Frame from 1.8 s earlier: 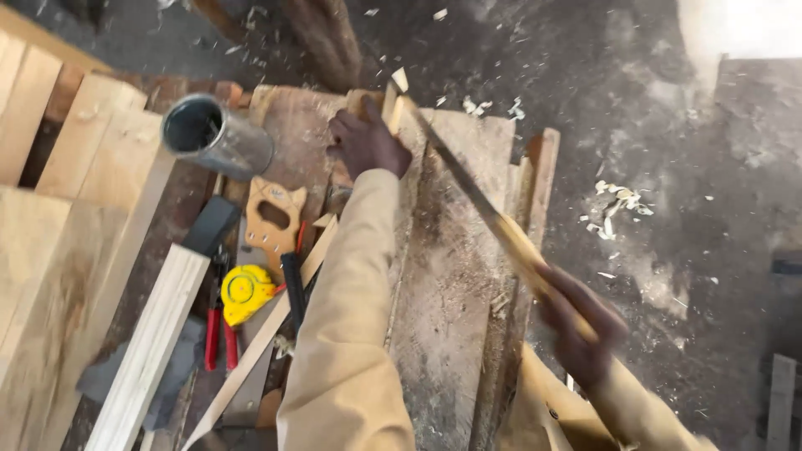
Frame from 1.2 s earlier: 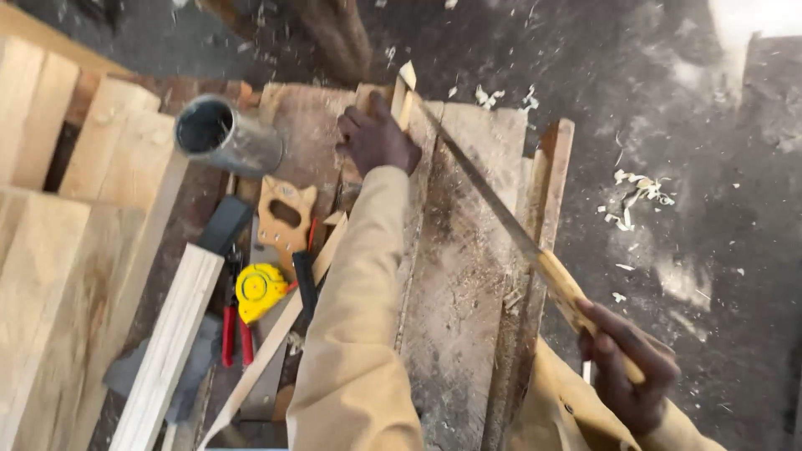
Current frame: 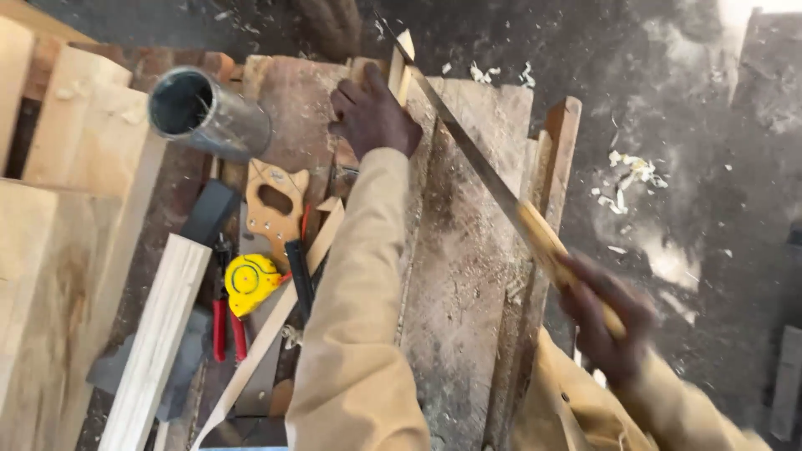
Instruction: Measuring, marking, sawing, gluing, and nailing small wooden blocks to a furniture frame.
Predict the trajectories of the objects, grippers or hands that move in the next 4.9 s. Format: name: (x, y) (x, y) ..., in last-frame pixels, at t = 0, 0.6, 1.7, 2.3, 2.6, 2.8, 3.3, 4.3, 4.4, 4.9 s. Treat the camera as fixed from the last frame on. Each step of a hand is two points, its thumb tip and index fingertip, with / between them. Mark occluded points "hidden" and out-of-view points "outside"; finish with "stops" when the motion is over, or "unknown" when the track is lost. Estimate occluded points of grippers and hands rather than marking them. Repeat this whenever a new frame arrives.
hand saw with yellow wooden handle: (504, 198) (424, 83) (409, 43) (423, 63) (508, 211) (407, 50) (417, 85) (580, 255) (549, 206) (585, 267)
small pale wooden block: (400, 75) (402, 80) (401, 81) (401, 70) (399, 81) (405, 83) (388, 67) (483, 110) (487, 119) (480, 107)
left hand: (397, 113)/(368, 72) (402, 119)/(371, 76) (405, 117)/(375, 76) (406, 110)/(375, 75) (403, 120)/(369, 78) (383, 93)/(370, 58) (400, 117)/(371, 70) (469, 170)/(469, 134) (474, 154)/(472, 134) (469, 138)/(467, 134)
right hand: (566, 270)/(555, 242) (484, 183)/(467, 149) (465, 135)/(455, 98) (494, 165)/(478, 130) (571, 285)/(558, 253) (461, 115)/(447, 84) (499, 181)/(488, 155) (707, 386)/(679, 339) (640, 291)/(624, 259) (700, 388)/(677, 348)

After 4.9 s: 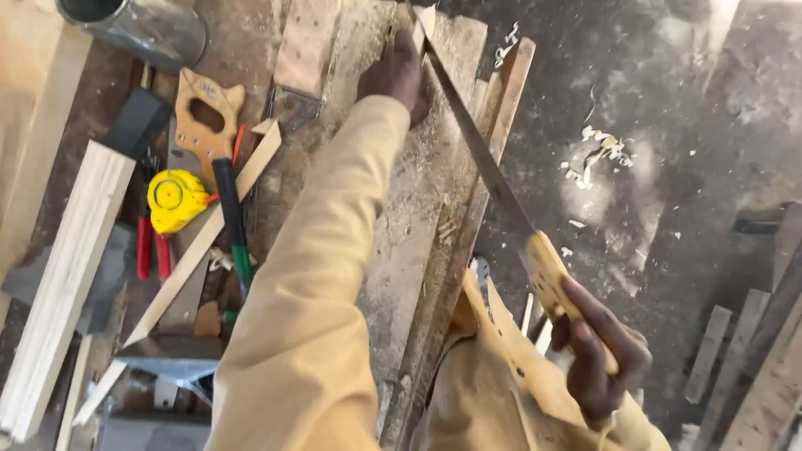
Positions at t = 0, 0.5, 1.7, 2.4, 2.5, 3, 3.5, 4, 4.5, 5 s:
hand saw with yellow wooden handle: (508, 207) (501, 206) (452, 67) (377, 139) (377, 139) (377, 139) (377, 139) (377, 139) hidden hidden
small pale wooden block: (421, 31) (422, 40) (396, 152) (284, 341) (284, 350) outside (338, 240) outside outside outside
red pencil: hidden hidden hidden hidden hidden (265, 359) (412, 182) outside outside outside
left hand: (407, 63)/(409, 62) (422, 108)/(406, 49) (425, 164)/(400, 137) (256, 345)/(260, 308) (256, 353)/(256, 327) outside (322, 256)/(336, 234) outside outside outside
right hand: (569, 302)/(559, 269) (555, 304)/(546, 268) (499, 200)/(493, 159) (234, 182)/(240, 191) (179, 244)/(179, 240) (274, 366)/(279, 345) (388, 202)/(380, 207) outside outside outside

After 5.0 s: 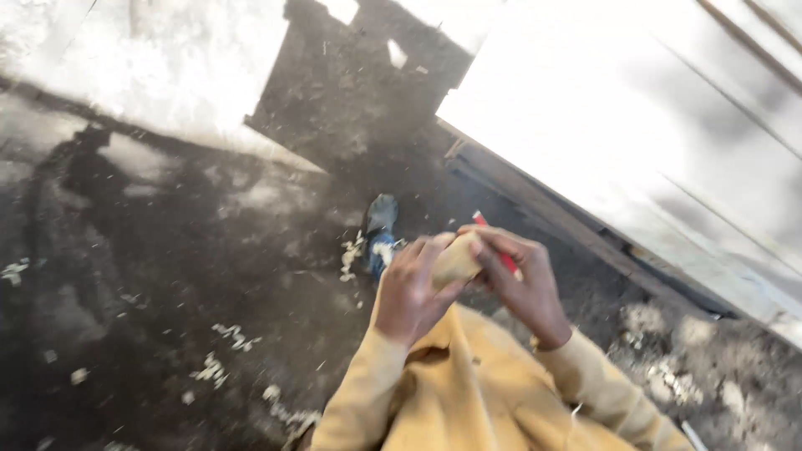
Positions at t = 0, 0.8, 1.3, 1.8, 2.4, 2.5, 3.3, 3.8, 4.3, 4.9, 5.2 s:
small pale wooden block: (456, 261) (740, 270) outside outside outside outside outside outside outside outside outside
red pencil: (496, 244) (757, 291) outside outside outside outside outside outside outside outside outside
left hand: (470, 278)/(455, 232) (773, 263)/(751, 243) (709, 432)/(720, 406) outside outside outside outside outside outside outside outside
right hand: (476, 239)/(465, 230) (690, 286)/(764, 253) outside outside outside outside outside outside outside outside outside

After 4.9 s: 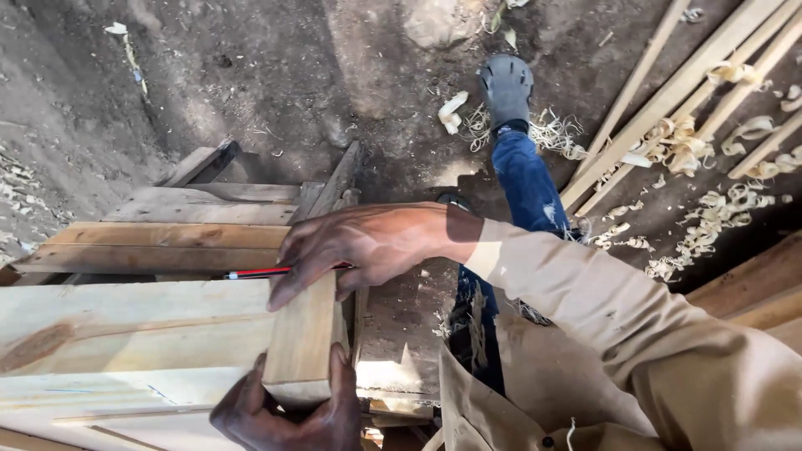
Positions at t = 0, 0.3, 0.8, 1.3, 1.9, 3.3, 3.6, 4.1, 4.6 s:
small pale wooden block: (302, 332) (311, 336) (325, 320) (323, 309) (318, 298) (317, 295) (316, 297) (320, 293) (327, 323)
red pencil: (282, 269) (291, 273) (349, 210) (350, 237) hidden hidden hidden hidden hidden
left hand: (331, 341)/(259, 366) (334, 346)/(270, 367) (345, 332)/(317, 336) (343, 323)/(313, 334) (341, 316)/(312, 321) (341, 312)/(315, 322) (339, 318)/(312, 325) (338, 316)/(315, 316) (350, 367)/(295, 355)
right hand: (351, 280)/(270, 305) (353, 285)/(277, 306) (363, 263)/(311, 235) (362, 249)/(356, 266) (354, 270)/(344, 266) (317, 274)/(305, 264) (316, 273)/(303, 259) (351, 277)/(343, 270) (345, 262)/(324, 252)

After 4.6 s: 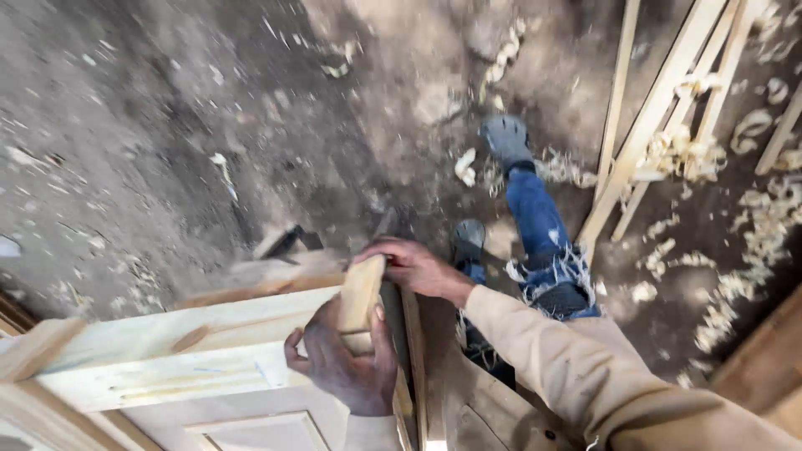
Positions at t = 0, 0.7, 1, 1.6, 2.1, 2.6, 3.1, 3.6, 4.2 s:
small pale wooden block: (361, 298) outside outside outside outside outside outside outside outside
left hand: (373, 308)/(338, 302) outside outside outside outside outside outside outside outside
right hand: (372, 267)/(357, 260) outside outside outside outside outside outside outside outside

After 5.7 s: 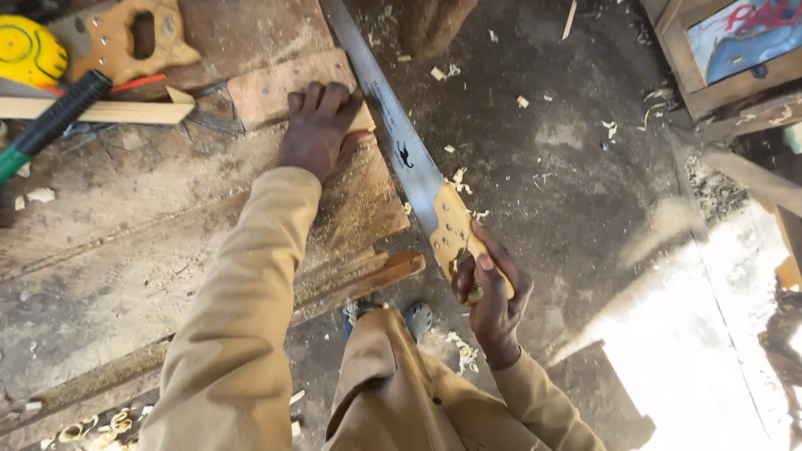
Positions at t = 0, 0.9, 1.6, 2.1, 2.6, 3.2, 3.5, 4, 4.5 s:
hand saw with yellow wooden handle: (415, 169) (422, 207) (393, 137) (370, 89) (404, 168) (406, 154) (399, 147) (389, 96) (370, 72)
left hand: (368, 133)/(355, 100) (365, 135)/(354, 97) (339, 91)/(309, 55) (342, 92)/(312, 58) (349, 89)/(307, 48) (333, 86)/(305, 47) (328, 95)/(301, 52) (335, 85)/(309, 51) (337, 89)/(307, 51)
right hand: (484, 258)/(470, 229) (499, 305)/(490, 274) (448, 221)/(437, 185) (417, 144)/(404, 117) (470, 251)/(462, 220) (462, 232)/(458, 212) (455, 234)/(447, 203) (438, 183)/(427, 148) (433, 140)/(398, 166)

